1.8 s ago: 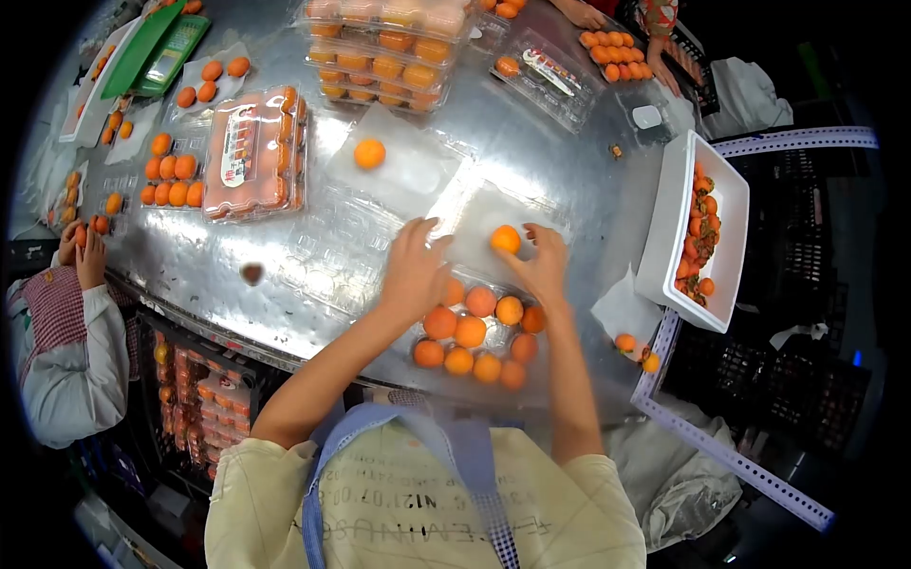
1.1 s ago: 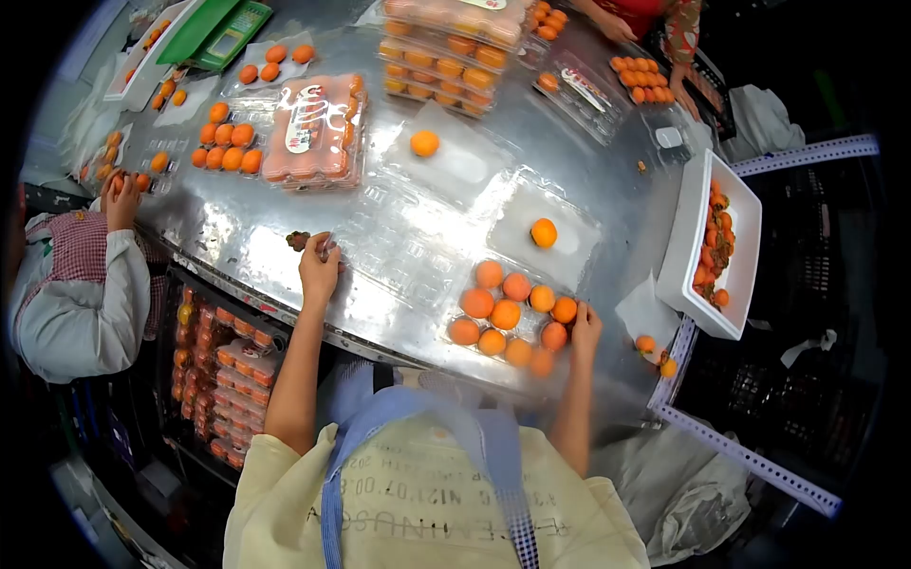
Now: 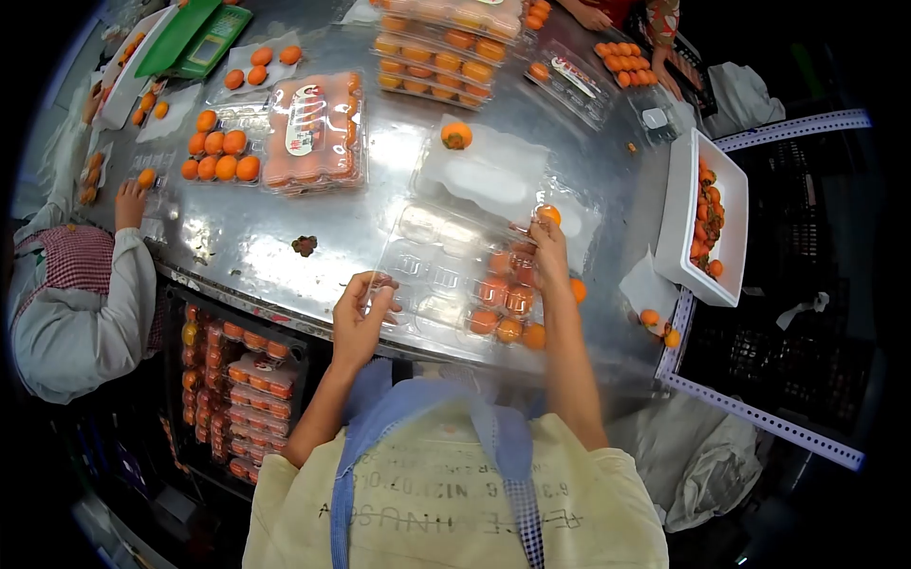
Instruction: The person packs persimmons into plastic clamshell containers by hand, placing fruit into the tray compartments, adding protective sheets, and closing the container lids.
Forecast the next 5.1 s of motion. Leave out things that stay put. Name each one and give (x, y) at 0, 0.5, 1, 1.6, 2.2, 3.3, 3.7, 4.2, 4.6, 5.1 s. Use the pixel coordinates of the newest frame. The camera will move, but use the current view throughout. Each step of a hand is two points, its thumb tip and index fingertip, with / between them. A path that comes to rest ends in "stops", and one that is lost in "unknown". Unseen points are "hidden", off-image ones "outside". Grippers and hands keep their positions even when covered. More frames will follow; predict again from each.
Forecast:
clear plastic clamshell container: (538, 259) (539, 261) (514, 249) (420, 234) stops
clear plastic clamshell container: (464, 235) (635, 286) (622, 317) (540, 274) (536, 265) stops
yellow-orange persimmon: (455, 135) (455, 135) (455, 135) (455, 135) (455, 135) (472, 189) (474, 195) (545, 213) (540, 199) (540, 199)
left hand: (381, 286)/(388, 280) (489, 256)/(480, 254) (448, 248)/(447, 249) (345, 229)/(339, 215) (532, 296)/(523, 251) (523, 297)/(519, 254) (524, 297)/(523, 254) (526, 287)/(528, 249) (535, 330)/(527, 283) (516, 324)/(529, 303)
right hand: (534, 221)/(529, 217) (663, 304)/(657, 298) (652, 326)/(650, 317) (586, 258)/(580, 256) (611, 249)/(619, 242) (467, 205)/(478, 176) (470, 205)/(476, 181) (534, 218)/(551, 199) (551, 274)/(568, 251) (543, 264)/(561, 244)

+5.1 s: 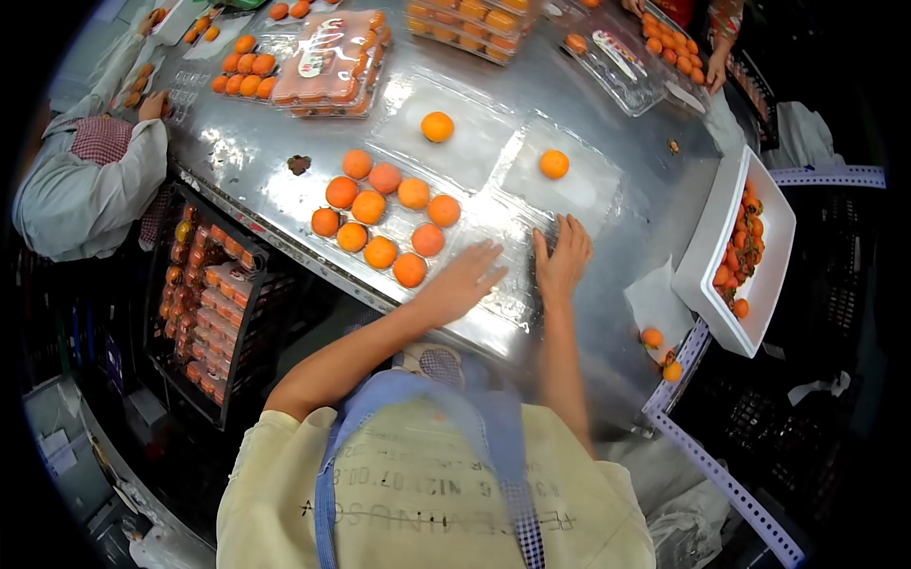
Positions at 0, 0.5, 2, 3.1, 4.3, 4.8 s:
orange persimmon: (342, 192) (342, 192) (342, 192) (342, 192) (341, 171) hidden
left hand: (485, 292)/(505, 271) (456, 330)/(470, 307) (468, 326)/(479, 313) (466, 325)/(481, 312) (463, 298)/(489, 280) (477, 319)/(491, 312)
right hand: (537, 235)/(562, 218) (431, 248)/(444, 219) (376, 161)/(384, 163) (413, 164)/(421, 143) (324, 169)/(332, 160) (323, 227)/(316, 212)

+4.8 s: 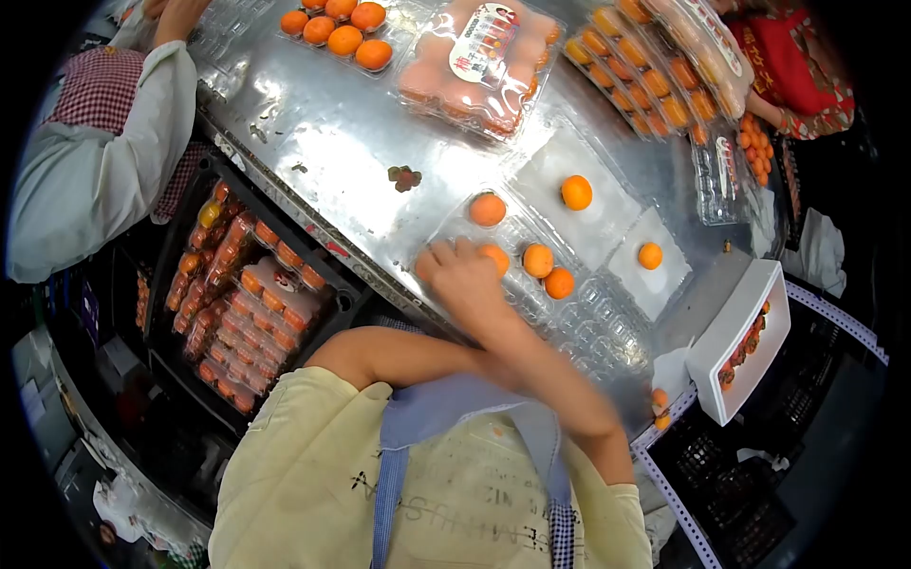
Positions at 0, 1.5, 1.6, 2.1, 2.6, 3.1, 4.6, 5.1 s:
orange persimmon: (487, 209) (487, 209) (488, 211) (546, 241) (753, 355) hidden hidden hidden
left hand: (556, 380)/(567, 375) (550, 365)/(570, 354) (572, 365)/(589, 354) (563, 385)/(574, 380) (542, 379)/(553, 373) (539, 375)/(546, 369) (538, 375)/(545, 371) (542, 370)/(550, 365)
right hand: (441, 281)/(438, 263) (510, 233)/(524, 203) (486, 231)/(500, 203) (561, 250)/(546, 223) (753, 374)/(753, 353) (566, 299)/(574, 272) (735, 301)/(697, 245) (538, 283)/(550, 251)

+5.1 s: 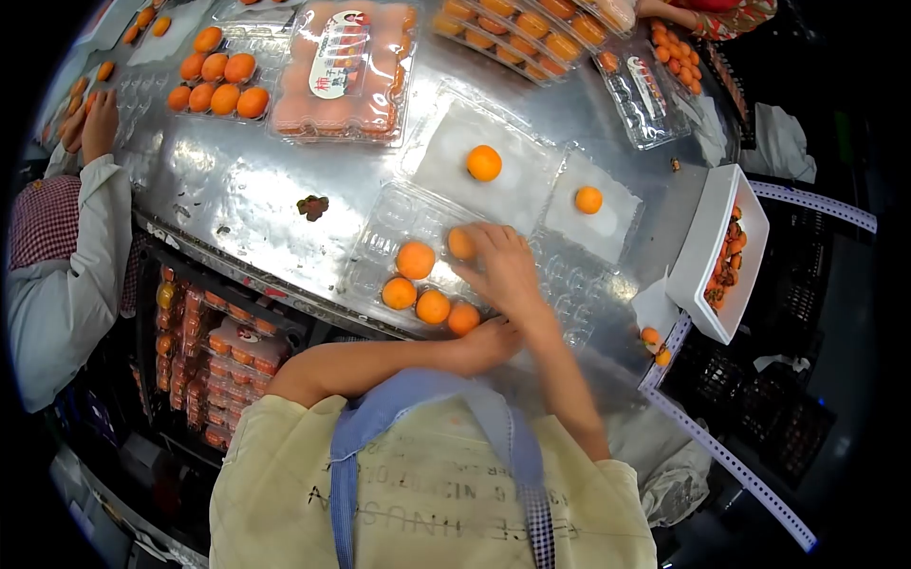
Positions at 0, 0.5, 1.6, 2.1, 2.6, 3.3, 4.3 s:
orange persimmon: (461, 243) (517, 260) (707, 297) hidden hidden hidden hidden
orange persimmon: (463, 319) (463, 319) (463, 319) (463, 319) (490, 311) (555, 306) (514, 320)
left hand: (511, 345)/(518, 338) (507, 351)/(512, 343) (516, 353)/(527, 344) (517, 349)/(526, 335) (502, 346)/(504, 335) (494, 360)/(505, 346) (521, 347)/(527, 308)
right hand: (465, 266)/(466, 231) (539, 264)/(516, 246) (723, 306)/(713, 290) (494, 339)/(493, 311) (498, 330)/(489, 296) (582, 311)/(557, 297) (534, 327)/(527, 317)

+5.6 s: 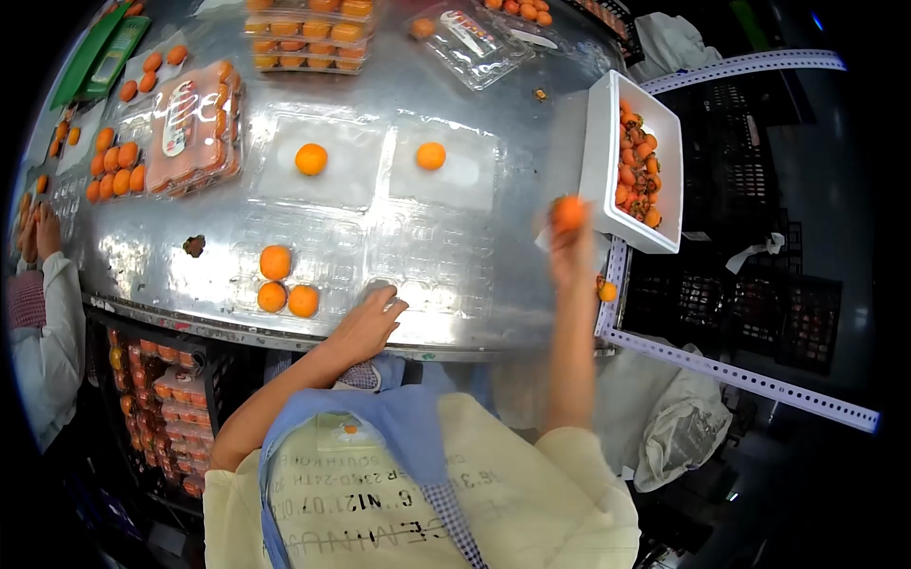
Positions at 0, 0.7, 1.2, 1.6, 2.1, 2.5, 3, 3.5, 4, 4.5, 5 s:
yellow-orange persimmon: (430, 156) (430, 156) (430, 156) (430, 156) (430, 156) (430, 156) (430, 156) (415, 160) (440, 150) (554, 277) (593, 292)
yellow-orange persimmon: (303, 300) (301, 305) (349, 275) (356, 278) (422, 205) (450, 178) (464, 168) (430, 169) (445, 181) (558, 297) (604, 279)
left hand: (395, 327)/(404, 306) (386, 324)/(394, 304) (388, 318)/(392, 293) (392, 319)/(399, 299) (384, 323)/(401, 301) (387, 320)/(399, 300) (386, 322)/(404, 299) (425, 276)/(422, 267) (414, 264)/(415, 206) (414, 261)/(422, 203) (416, 262)/(426, 204)
right hand: (588, 207)/(572, 200) (301, 317)/(286, 292) (357, 252)/(319, 276) (344, 302)/(353, 257) (409, 223)/(430, 193) (437, 189)/(460, 169) (463, 147)/(466, 144) (408, 170)/(421, 142) (446, 151)/(447, 142) (548, 279)/(560, 272) (582, 293)/(603, 284)

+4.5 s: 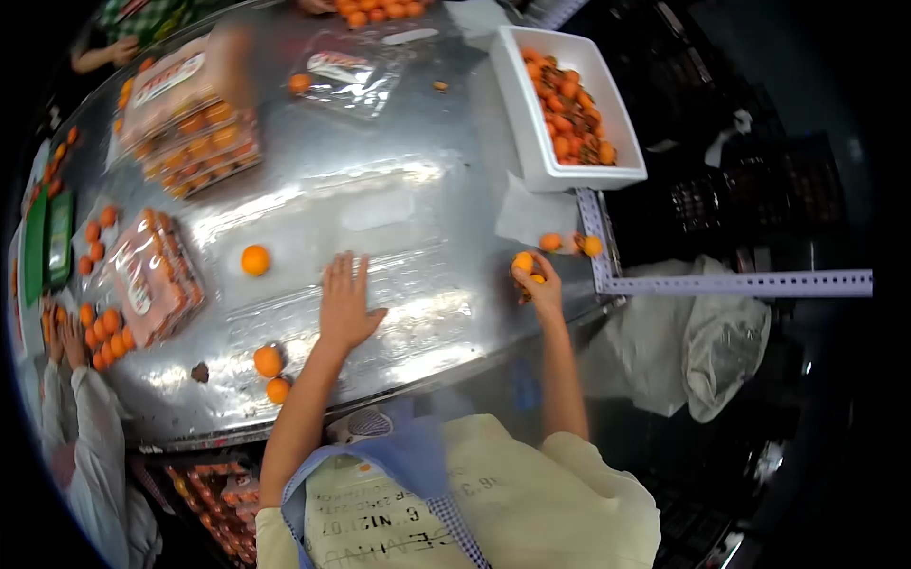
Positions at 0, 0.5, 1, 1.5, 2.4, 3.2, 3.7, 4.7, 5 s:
yellow-orange persimmon: (522, 263) (573, 255) (579, 281) stops
orange persimmon: (268, 361) (268, 361) (268, 361) (265, 362) hidden (265, 365) (382, 239) (579, 233) (577, 230)
yellow-orange persimmon: (278, 390) (278, 390) (278, 390) (278, 390) hidden (254, 388) (392, 273) (576, 244) (573, 241)
yellow-orange persimmon: (535, 280) (580, 238) (570, 254) (570, 254) (570, 254) (570, 254) (570, 254) hidden hidden
right hand: (517, 269)/(529, 254) (564, 260)/(581, 243) (486, 237)/(501, 218) (263, 372)/(255, 374) (276, 397)/(272, 397) (259, 405)/(235, 386) (396, 243)/(371, 221) (574, 243)/(590, 234) (565, 240)/(587, 230)

